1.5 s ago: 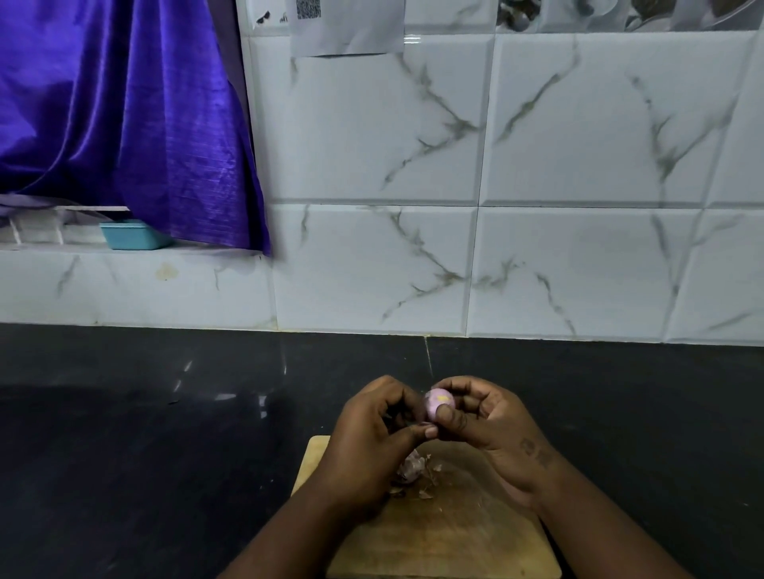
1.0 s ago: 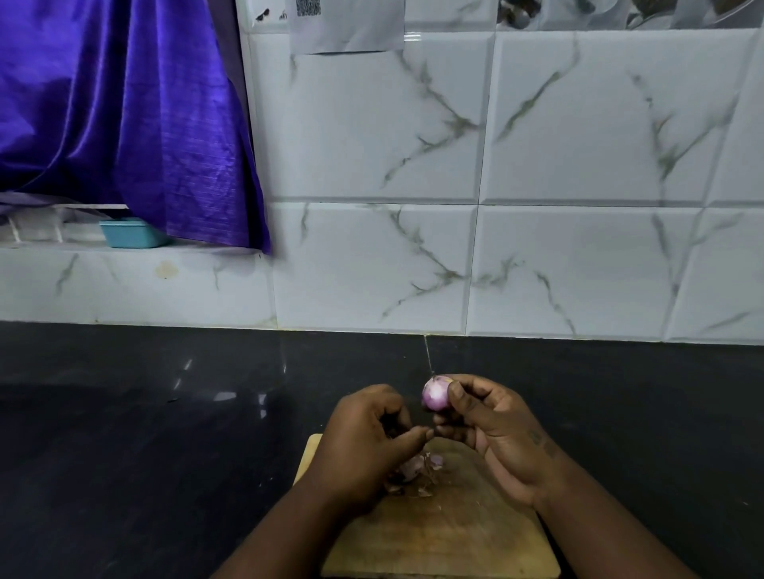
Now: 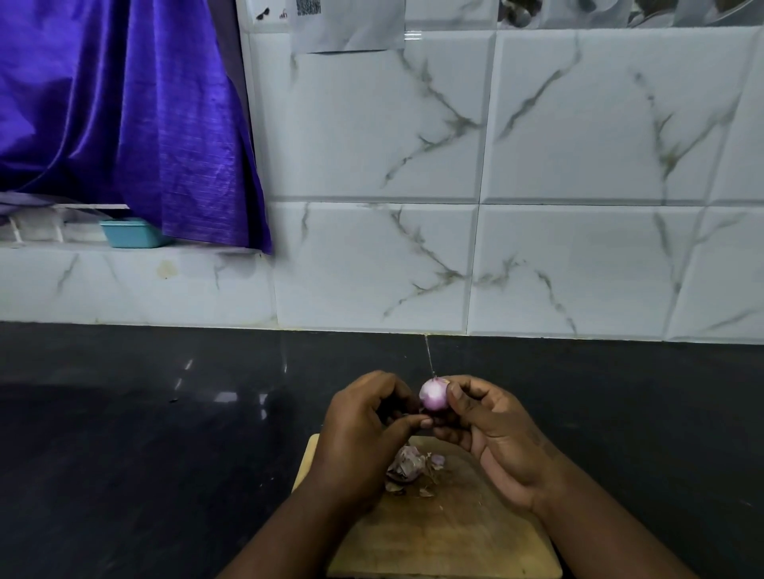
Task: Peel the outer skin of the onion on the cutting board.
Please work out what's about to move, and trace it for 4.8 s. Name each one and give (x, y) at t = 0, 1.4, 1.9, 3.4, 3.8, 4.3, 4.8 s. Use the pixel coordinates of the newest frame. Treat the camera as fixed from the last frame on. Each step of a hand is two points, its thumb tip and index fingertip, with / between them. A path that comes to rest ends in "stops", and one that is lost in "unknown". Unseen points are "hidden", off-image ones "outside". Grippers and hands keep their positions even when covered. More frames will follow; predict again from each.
left hand: (424, 420)/(415, 414) (429, 421)/(421, 409) (422, 415)/(427, 393) (426, 417)/(418, 407) (422, 409)/(427, 390) (422, 411)/(424, 395) (419, 418)/(417, 413)
right hand: (449, 390)/(428, 388) (439, 401)/(428, 396) (444, 394)/(433, 391) (441, 396)/(418, 401) (445, 394)/(423, 391) (445, 397)/(421, 394) (442, 398)/(421, 400)

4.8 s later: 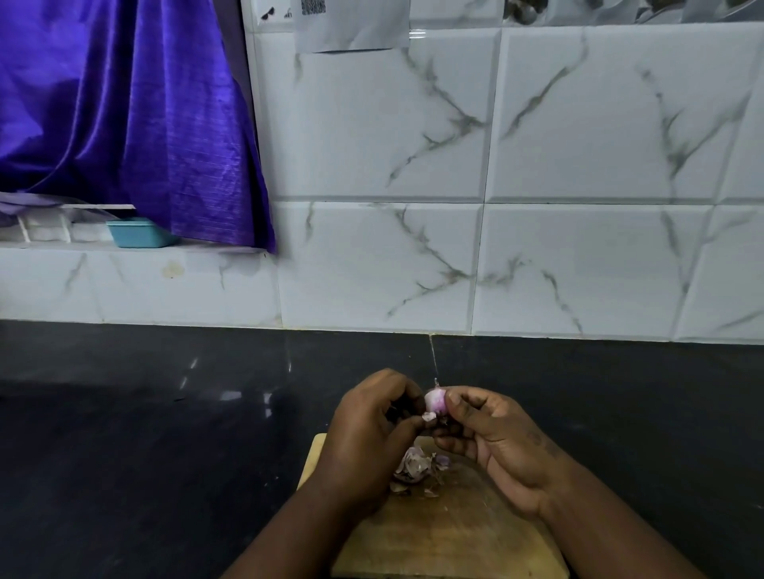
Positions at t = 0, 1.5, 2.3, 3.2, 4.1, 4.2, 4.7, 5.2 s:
small pink onion: (438, 402) (431, 403) (430, 405) (428, 398) (423, 399) (425, 396) (428, 396) (416, 405)
left hand: (424, 418)/(422, 413) (412, 396)/(413, 417) (412, 396)/(423, 391) (397, 396)/(414, 392) (399, 396)/(409, 402) (396, 391)/(410, 398) (403, 392)/(416, 395) (393, 387)/(403, 399)
right hand: (447, 398)/(426, 400) (440, 417)/(431, 384) (442, 418)/(430, 382) (441, 414)/(431, 378) (435, 416)/(427, 381) (436, 415)/(428, 380) (437, 413)/(431, 377) (436, 423)/(423, 390)

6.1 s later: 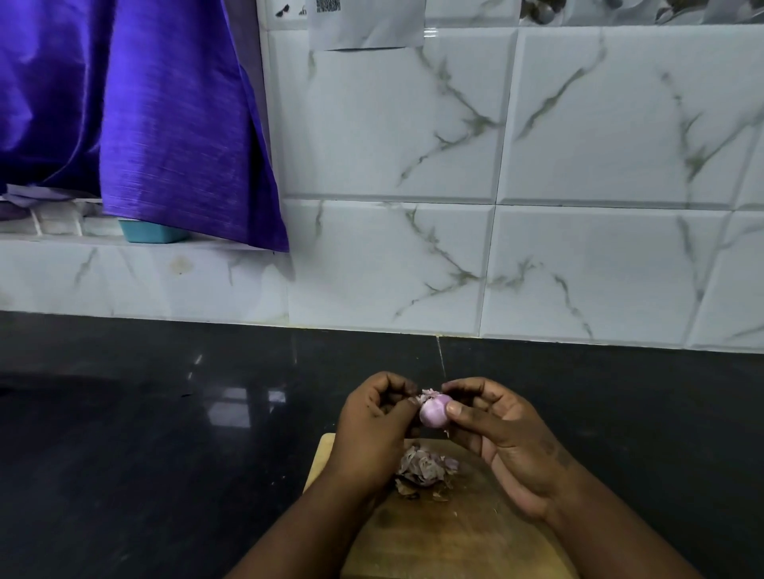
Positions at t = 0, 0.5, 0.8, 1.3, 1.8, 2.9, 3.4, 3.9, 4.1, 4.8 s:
small pink onion: (436, 411) (442, 412) (441, 413) (442, 409) (440, 414) (452, 405) (441, 405) (437, 405) (436, 404) (441, 394)
left hand: (416, 399)/(421, 401) (426, 400)/(433, 404) (431, 401)/(433, 409) (422, 392)/(433, 404) (425, 397)/(434, 405) (413, 431)/(432, 422) (427, 398)/(430, 409) (426, 406)/(429, 400) (430, 403)/(430, 400) (429, 398)/(435, 382)
right hand: (447, 413)/(441, 392) (452, 412)/(444, 391) (451, 415)/(443, 395) (456, 407)/(445, 390) (452, 410)/(443, 395) (468, 398)/(452, 389) (455, 402)/(447, 395) (449, 410)/(446, 396) (445, 410)/(444, 395) (454, 402)/(448, 386)

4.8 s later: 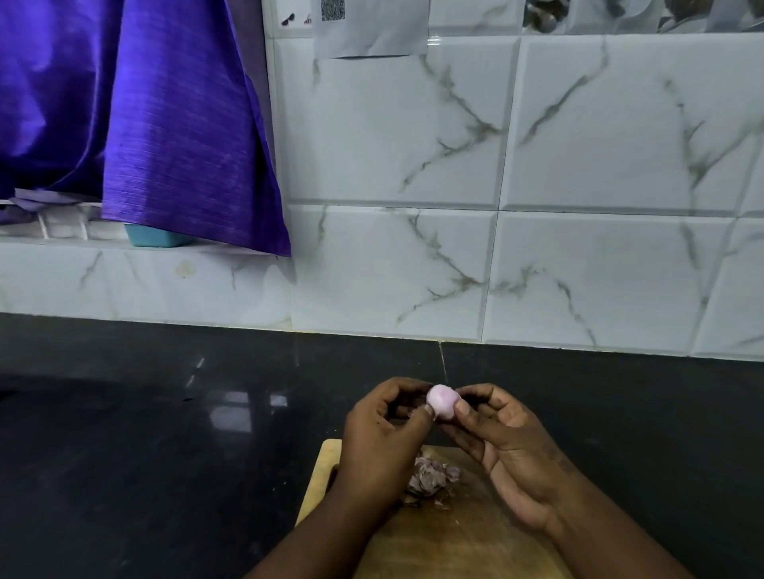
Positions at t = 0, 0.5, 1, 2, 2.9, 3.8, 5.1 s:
small pink onion: (443, 401) (435, 405) (443, 401) (440, 399) (445, 418) (443, 416) (441, 406)
left hand: (431, 405)/(437, 389) (428, 411)/(435, 395) (426, 399)/(438, 383) (425, 398)/(433, 396) (427, 401)/(422, 434) (439, 403)/(432, 430) (414, 402)/(420, 430)
right hand: (456, 409)/(450, 392) (441, 416)/(444, 398) (460, 408)/(451, 392) (456, 410)/(448, 395) (456, 410)/(445, 408) (455, 409)/(446, 408) (459, 403)/(443, 395)

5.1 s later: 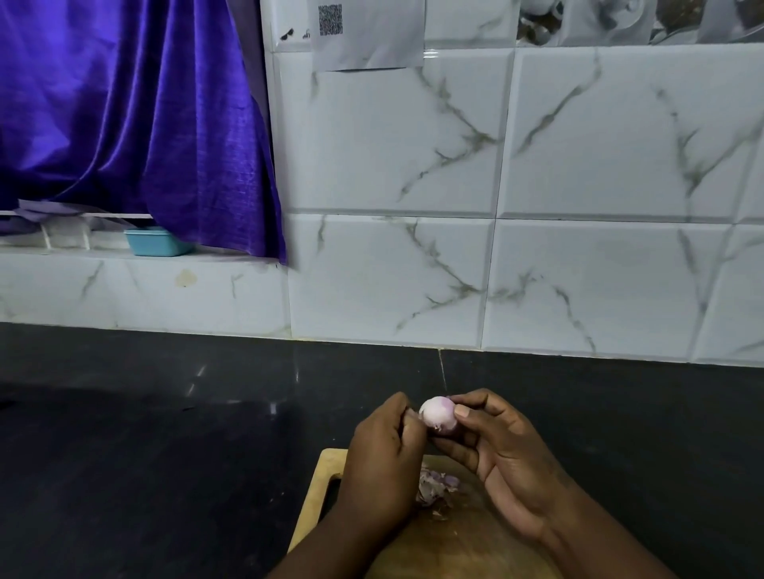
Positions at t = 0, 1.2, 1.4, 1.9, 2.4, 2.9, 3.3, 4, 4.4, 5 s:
left hand: (412, 411)/(418, 439) (419, 409)/(429, 427) (411, 407)/(422, 428) (412, 420)/(430, 420) (433, 413)/(432, 413) (430, 415)/(438, 408) (424, 410)/(434, 413) (426, 412)/(425, 425) (391, 392)/(380, 419) (424, 404)/(430, 424)
right hand: (455, 413)/(440, 404) (446, 421)/(440, 416) (446, 422)/(433, 415) (463, 410)/(445, 389) (449, 421)/(444, 400) (438, 430)/(448, 410) (447, 420)/(453, 404) (441, 425)/(449, 409) (447, 424)/(445, 407) (448, 420)/(440, 404)

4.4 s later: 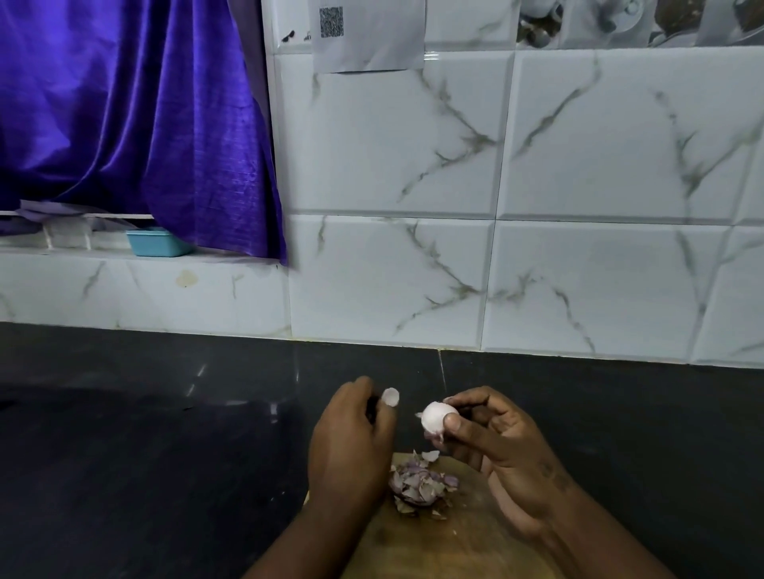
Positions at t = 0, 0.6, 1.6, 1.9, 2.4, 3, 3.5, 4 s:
left hand: (391, 392)/(380, 419) (424, 405)/(430, 424) (416, 412)/(419, 431) (394, 407)/(404, 434) (402, 400)/(407, 438) (418, 408)/(435, 409) (417, 411)/(428, 412) (426, 434)/(425, 429)
right hand: (446, 424)/(445, 407) (447, 420)/(440, 405) (438, 431)/(441, 417) (440, 425)/(435, 416) (458, 435)/(441, 423) (459, 417)/(437, 410) (463, 420)/(444, 411) (455, 422)/(446, 415)

